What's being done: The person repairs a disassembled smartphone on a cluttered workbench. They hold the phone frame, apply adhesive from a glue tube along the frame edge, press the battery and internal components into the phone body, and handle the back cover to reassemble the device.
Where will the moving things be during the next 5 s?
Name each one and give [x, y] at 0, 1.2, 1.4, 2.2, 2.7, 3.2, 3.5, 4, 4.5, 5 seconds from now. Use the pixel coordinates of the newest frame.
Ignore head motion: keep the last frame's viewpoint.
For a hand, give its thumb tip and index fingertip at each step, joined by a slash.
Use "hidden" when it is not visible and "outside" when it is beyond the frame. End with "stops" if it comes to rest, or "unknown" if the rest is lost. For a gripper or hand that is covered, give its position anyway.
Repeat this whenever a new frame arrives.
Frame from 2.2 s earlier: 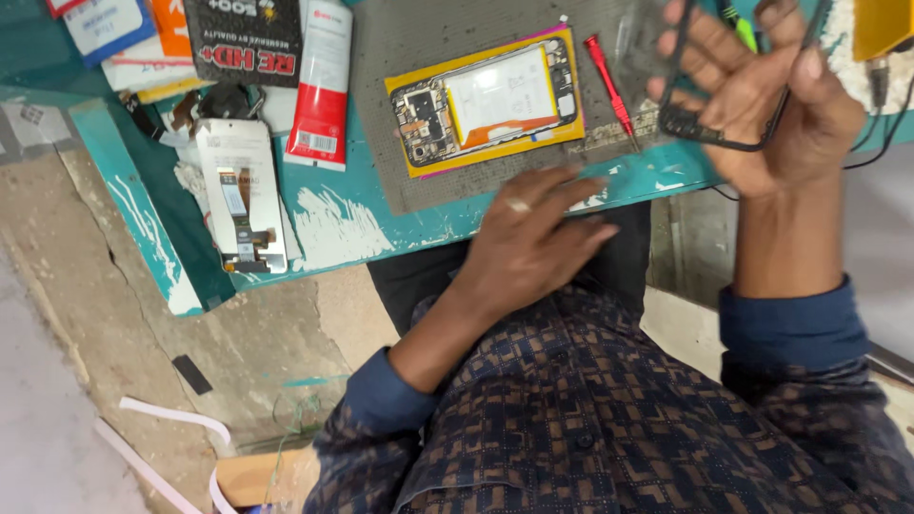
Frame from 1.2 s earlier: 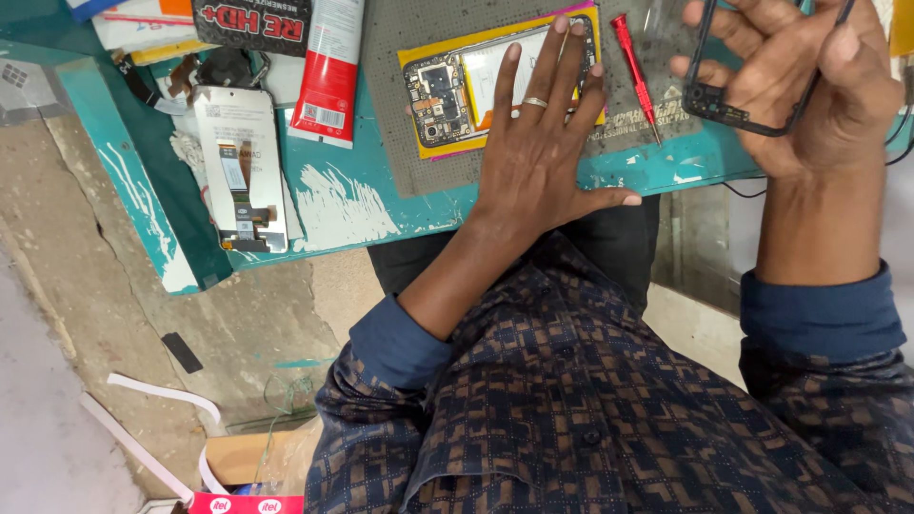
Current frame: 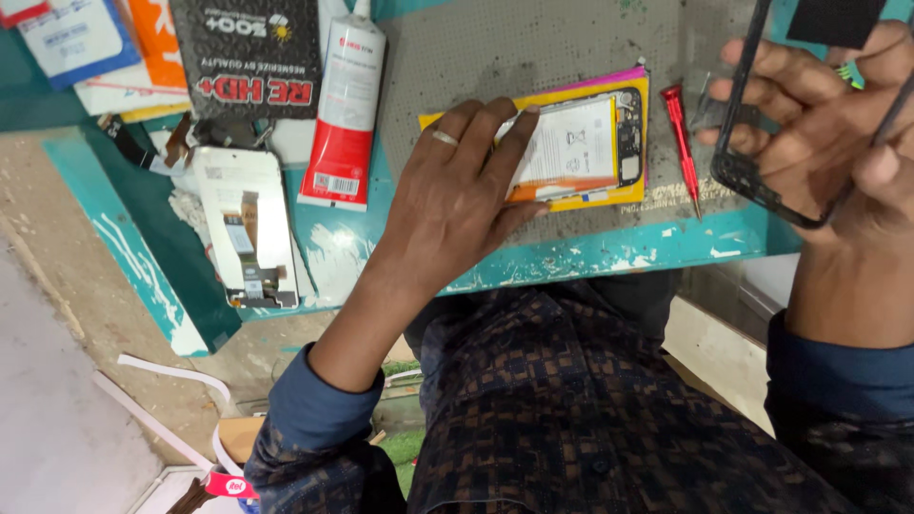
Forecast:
black phone back frame: [814, 100] [741, 149] stops
opened phone body with battery: [540, 148] [531, 172] stops
yellow padded sleeve: [540, 151] [525, 162] stops
left hand: [540, 207]/[528, 110] [521, 221]/[486, 148] [522, 219]/[486, 147] [523, 215]/[490, 157] [520, 213]/[502, 131] [491, 206]/[503, 127] [504, 204]/[506, 133] [505, 199]/[510, 130] [505, 198]/[528, 122] [514, 196]/[551, 118]
right hand: [871, 167]/[832, 60] [536, 141]/[538, 119] [536, 146]/[537, 123] [527, 144]/[524, 124] [543, 146]/[535, 124] [553, 142]/[542, 120] [553, 140]/[545, 116] [554, 144]/[550, 128] [569, 137]/[561, 123] [592, 141]/[586, 120]

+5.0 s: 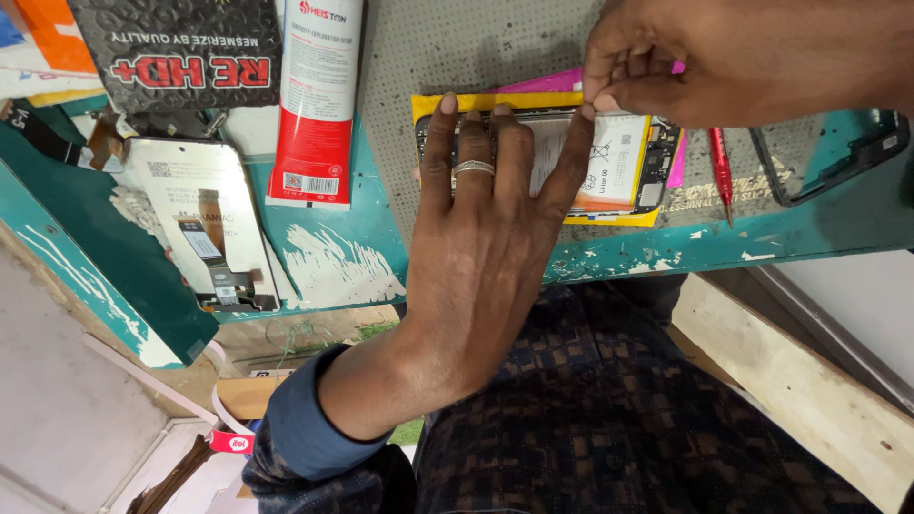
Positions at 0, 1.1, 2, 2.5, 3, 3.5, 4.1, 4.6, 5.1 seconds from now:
opened phone body with battery: [546, 161] [543, 155] [545, 135] [545, 136] [545, 136] [544, 148] [548, 147] [549, 162] [547, 167]
left hand: [524, 194]/[575, 102] [544, 215]/[574, 114] [553, 212]/[595, 136] [554, 212]/[597, 138] [550, 214]/[596, 141] [555, 216]/[597, 143] [519, 210]/[520, 129] [529, 208]/[472, 125] [527, 267]/[449, 144]
right hand: [616, 116]/[608, 88] [657, 177]/[637, 126] [631, 154]/[631, 91] [619, 159]/[618, 105] [697, 144]/[660, 102] [655, 204]/[618, 148] [667, 201]/[634, 117] [654, 188]/[640, 127] [696, 192]/[690, 140]

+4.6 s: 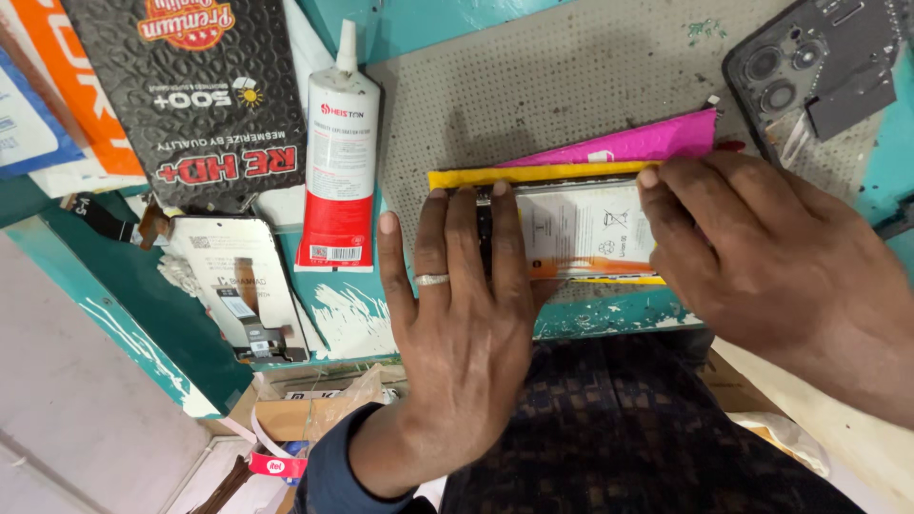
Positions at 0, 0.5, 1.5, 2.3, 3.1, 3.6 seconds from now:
black phone back frame: [835, 107] [835, 107] [835, 107] [613, 178] [591, 220] [596, 202]
opened phone body with battery: [568, 233] [566, 243] [567, 336] stops
green and black brush: outside outside outside outside outside [735, 301]
left hand: [552, 265]/[491, 189] [553, 322]/[469, 208] [411, 335]/[401, 326] [579, 269]/[581, 212] [582, 295]/[601, 229] [583, 279]/[596, 220]
right hand: [683, 242]/[666, 183] [729, 250]/[719, 200] [859, 211]/outside [773, 302]/[621, 294] outside [666, 289]/[638, 251]

